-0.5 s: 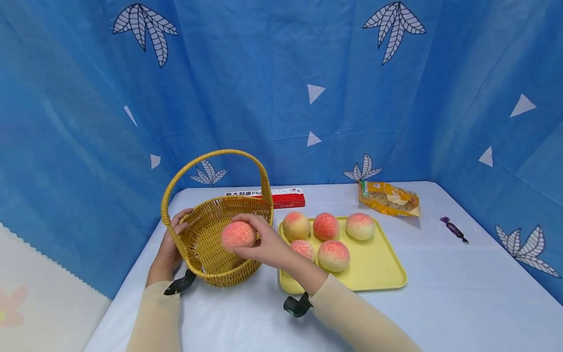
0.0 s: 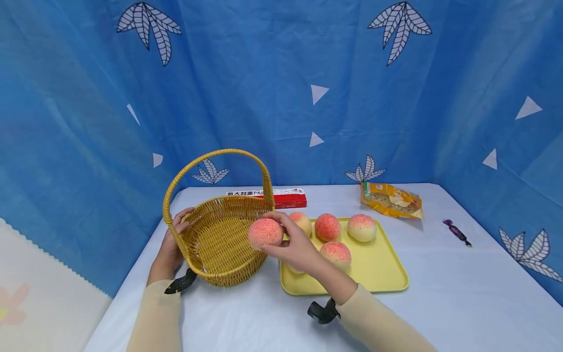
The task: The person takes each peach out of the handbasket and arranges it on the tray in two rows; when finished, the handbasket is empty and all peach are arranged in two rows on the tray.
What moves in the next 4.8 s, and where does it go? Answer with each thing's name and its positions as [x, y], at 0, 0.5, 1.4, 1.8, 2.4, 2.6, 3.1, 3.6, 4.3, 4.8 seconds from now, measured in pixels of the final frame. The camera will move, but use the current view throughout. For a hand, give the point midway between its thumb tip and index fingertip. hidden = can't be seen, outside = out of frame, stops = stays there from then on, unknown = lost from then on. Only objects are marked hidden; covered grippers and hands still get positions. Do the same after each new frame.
pink speckled peach: [266, 235] [303, 230] [350, 227] [346, 230] [365, 234] [370, 238] [372, 247] [372, 254] stops
right hand: [260, 233] [302, 227] [352, 222] [350, 225] [369, 229] [372, 231] [374, 241] [373, 248] [375, 248] [380, 225]

